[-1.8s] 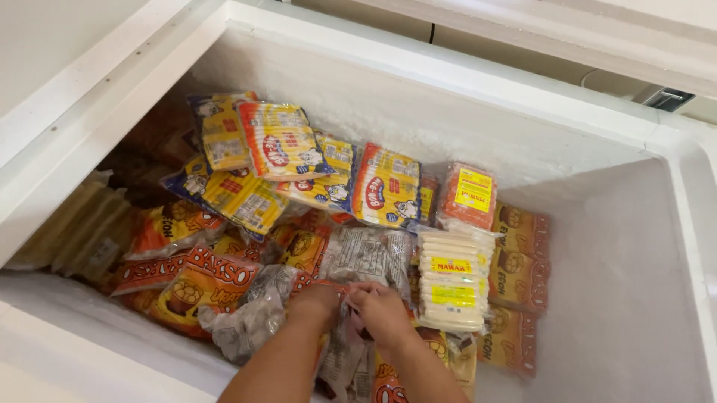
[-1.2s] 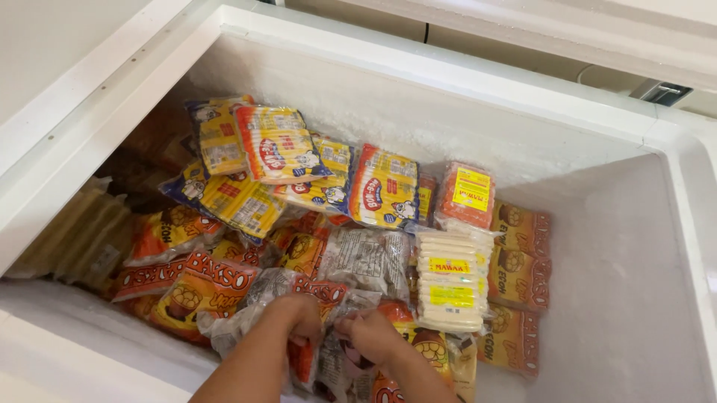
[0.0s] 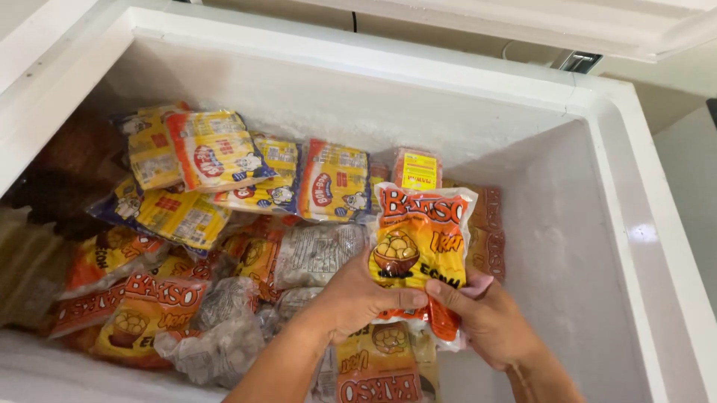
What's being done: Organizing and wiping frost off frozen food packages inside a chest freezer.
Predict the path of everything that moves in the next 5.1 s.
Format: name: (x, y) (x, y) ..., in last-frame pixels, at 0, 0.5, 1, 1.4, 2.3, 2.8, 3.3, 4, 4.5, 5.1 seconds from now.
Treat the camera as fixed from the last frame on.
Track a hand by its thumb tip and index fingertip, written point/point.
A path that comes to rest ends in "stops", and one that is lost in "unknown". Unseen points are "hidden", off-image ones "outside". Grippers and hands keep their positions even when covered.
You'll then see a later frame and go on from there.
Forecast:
orange Bakso meatball pack: (418, 260) (428, 260) (425, 290) (420, 293) (420, 270) (436, 260) (428, 257) (431, 293) (405, 352) (409, 338)
pink cloth: (476, 287) (489, 296) hidden hidden hidden hidden (469, 336) (481, 327) (478, 364) (470, 359)
left hand: (426, 299)/(430, 255) (403, 277)/(410, 252) (430, 287)/(431, 264) (428, 272)/(432, 256) (414, 316)/(409, 246) (428, 301)/(418, 250) (423, 296)/(426, 262) (431, 290)/(434, 256) (433, 351)/(424, 325) (427, 338)/(417, 306)
right hand: (433, 286)/(419, 271) (447, 292)/(433, 268) (445, 268)/(431, 261) (446, 260)/(427, 259) (436, 280)/(420, 275) (458, 255)/(453, 236) (429, 306)/(430, 258) (466, 256)/(450, 261) (430, 334)/(418, 311) (425, 328)/(415, 300)

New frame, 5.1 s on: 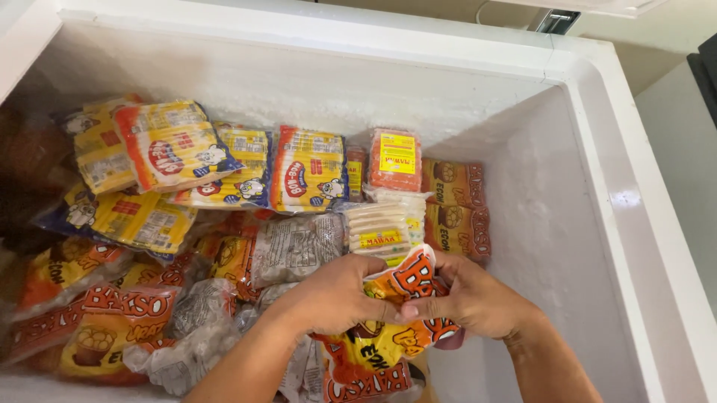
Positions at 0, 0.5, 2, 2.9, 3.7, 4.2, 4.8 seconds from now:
orange Bakso meatball pack: (387, 322) (390, 282) (385, 313) (441, 244) (456, 274) stops
pink cloth: (450, 338) (431, 310) (480, 350) (488, 306) (475, 322) hidden hidden
left hand: (404, 321)/(394, 287) (394, 312)/(379, 259) (388, 257)/(396, 288) (425, 248)/(420, 233) (451, 303)/(427, 285) (449, 307)/(439, 276) (431, 287)/(456, 256)
right hand: (402, 310)/(391, 281) (402, 288)/(392, 270) (419, 288)/(396, 272) (486, 241)/(471, 228) (468, 284)/(485, 274) (466, 285)/(464, 253) (470, 289)/(472, 297)

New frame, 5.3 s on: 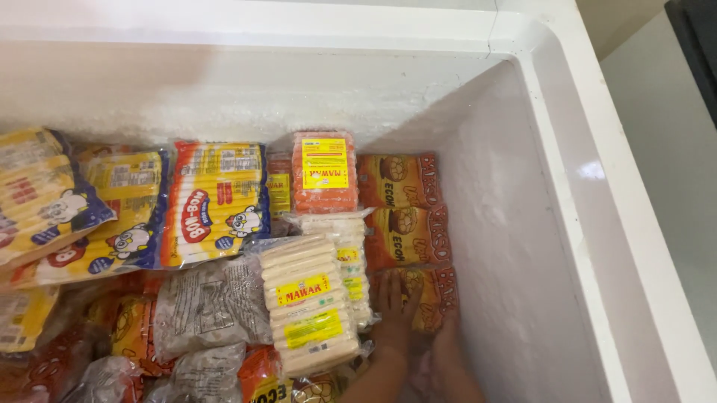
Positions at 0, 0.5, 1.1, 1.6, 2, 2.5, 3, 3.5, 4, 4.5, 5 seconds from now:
orange Bakso meatball pack: (419, 299) (421, 325) stops
orange Bakso meatball pack: (130, 329) (130, 329) (130, 329) (130, 329) (114, 303) (109, 344) (116, 389) outside outside outside outside
pink cloth: (421, 367) (374, 379) outside hidden hidden hidden outside outside outside outside outside
left hand: (393, 319)/(418, 280) (456, 359)/(447, 313) (265, 359)/(288, 340) (144, 380)/(84, 340) (131, 346)/(129, 304) (76, 358)/(81, 358) outside outside/(289, 393) outside outside outside
right hand: (443, 317)/(401, 324) (454, 306)/(432, 312) (266, 387)/(269, 327) outside outside/(121, 383) outside/(154, 397) outside/(143, 383) (311, 393)/(305, 385) (305, 384)/(303, 376) outside (313, 398)/(305, 383)

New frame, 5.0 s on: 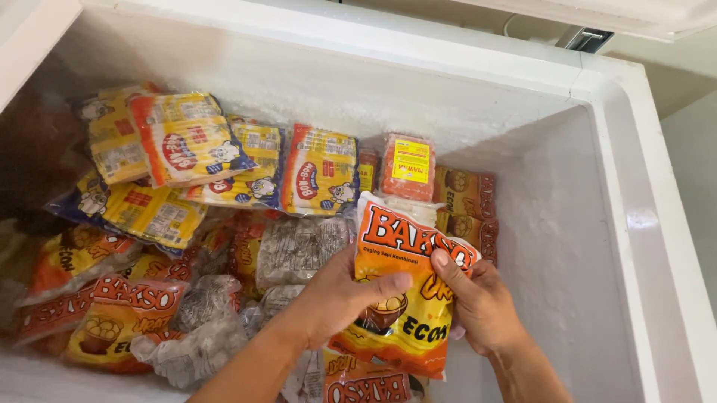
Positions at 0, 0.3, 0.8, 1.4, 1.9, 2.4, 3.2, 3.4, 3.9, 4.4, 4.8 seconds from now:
orange Bakso meatball pack: (406, 285) (395, 280) (400, 263) (393, 249) (399, 233) (411, 308) (374, 312) (367, 319) (443, 257) (449, 317) (484, 345)
pink cloth: (456, 330) (451, 325) (456, 324) (464, 323) (440, 311) hidden hidden hidden (457, 314) (516, 347) (556, 369)
left hand: (408, 285)/(409, 253) (391, 255)/(398, 245) (402, 278)/(408, 248) (386, 246)/(396, 229) (383, 245)/(389, 220) (398, 288)/(415, 273) (351, 224)/(412, 240) (341, 218)/(416, 259) (416, 295)/(425, 247) (377, 296)/(429, 282) (455, 338)/(430, 318)
right hand: (441, 254)/(422, 260) (443, 272)/(426, 273) (444, 267)/(420, 257) (441, 249)/(415, 249) (450, 247)/(429, 235) (462, 262)/(435, 258) (385, 283)/(388, 234) (377, 300)/(386, 236) (476, 233)/(429, 241) (510, 245)/(470, 265) (500, 316)/(493, 318)

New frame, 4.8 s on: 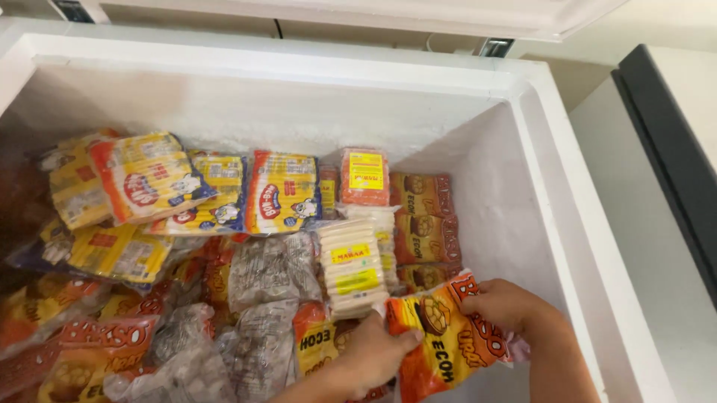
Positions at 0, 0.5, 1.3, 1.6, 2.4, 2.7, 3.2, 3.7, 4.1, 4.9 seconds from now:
orange Bakso meatball pack: (446, 334) (467, 317) (439, 322) (434, 311) (424, 310) (426, 313) (376, 351) stops
orange Bakso meatball pack: (273, 270) (273, 270) (273, 270) (273, 270) (273, 270) (273, 270) (273, 270) (273, 270) (278, 254) (340, 202)
pink cloth: (516, 347) (475, 325) (409, 290) (412, 296) (401, 304) (402, 309) (383, 262) (309, 224) (270, 269) hidden
left hand: (418, 331)/(396, 316) (436, 354)/(413, 297) (408, 300)/(409, 282) (407, 305)/(412, 276) (399, 316)/(399, 291) (399, 317)/(396, 296) (374, 277)/(375, 230) (293, 236)/(290, 223) (279, 261)/(221, 246) (249, 203)/(268, 227)
right hand: (460, 304)/(457, 308) (463, 315)/(479, 329) (434, 294)/(432, 297) (428, 296)/(427, 301) (415, 334)/(415, 344) (408, 315)/(408, 326) (400, 300)/(405, 320) (308, 242)/(301, 216) (279, 295)/(248, 258) (314, 254)/(325, 246)

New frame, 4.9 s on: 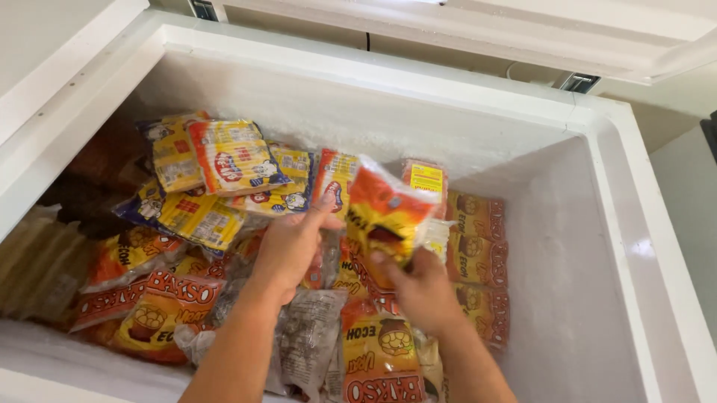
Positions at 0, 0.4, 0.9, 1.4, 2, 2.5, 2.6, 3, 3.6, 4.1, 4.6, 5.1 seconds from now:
orange Bakso meatball pack: (387, 215) (422, 277) (411, 288) (425, 273) (401, 266) (405, 282) (403, 281) (394, 271) (420, 289) (388, 251) (424, 260) (511, 336)
pink cloth: hidden hidden hidden hidden hidden hidden hidden (456, 235) (455, 268) (453, 293) (375, 291) (409, 335)
left hand: (327, 202)/(334, 227) (418, 300)/(417, 253) (405, 266)/(400, 241) (408, 279)/(408, 241) (383, 240)/(385, 225) (396, 255)/(401, 234) (398, 265)/(403, 236) (398, 266)/(403, 241) (393, 267)/(422, 267) (353, 225)/(383, 208) (361, 222)/(394, 215) (422, 339)/(436, 317)
right hand: (377, 257)/(384, 252) (448, 266)/(425, 255) (444, 260)/(419, 249) (456, 251)/(425, 255) (406, 301)/(403, 282) (426, 280)/(410, 273) (421, 278)/(407, 275) (460, 245)/(470, 224) (485, 232)/(426, 239) (502, 227)/(430, 247) (472, 270)/(450, 247) (539, 316)/(516, 298)

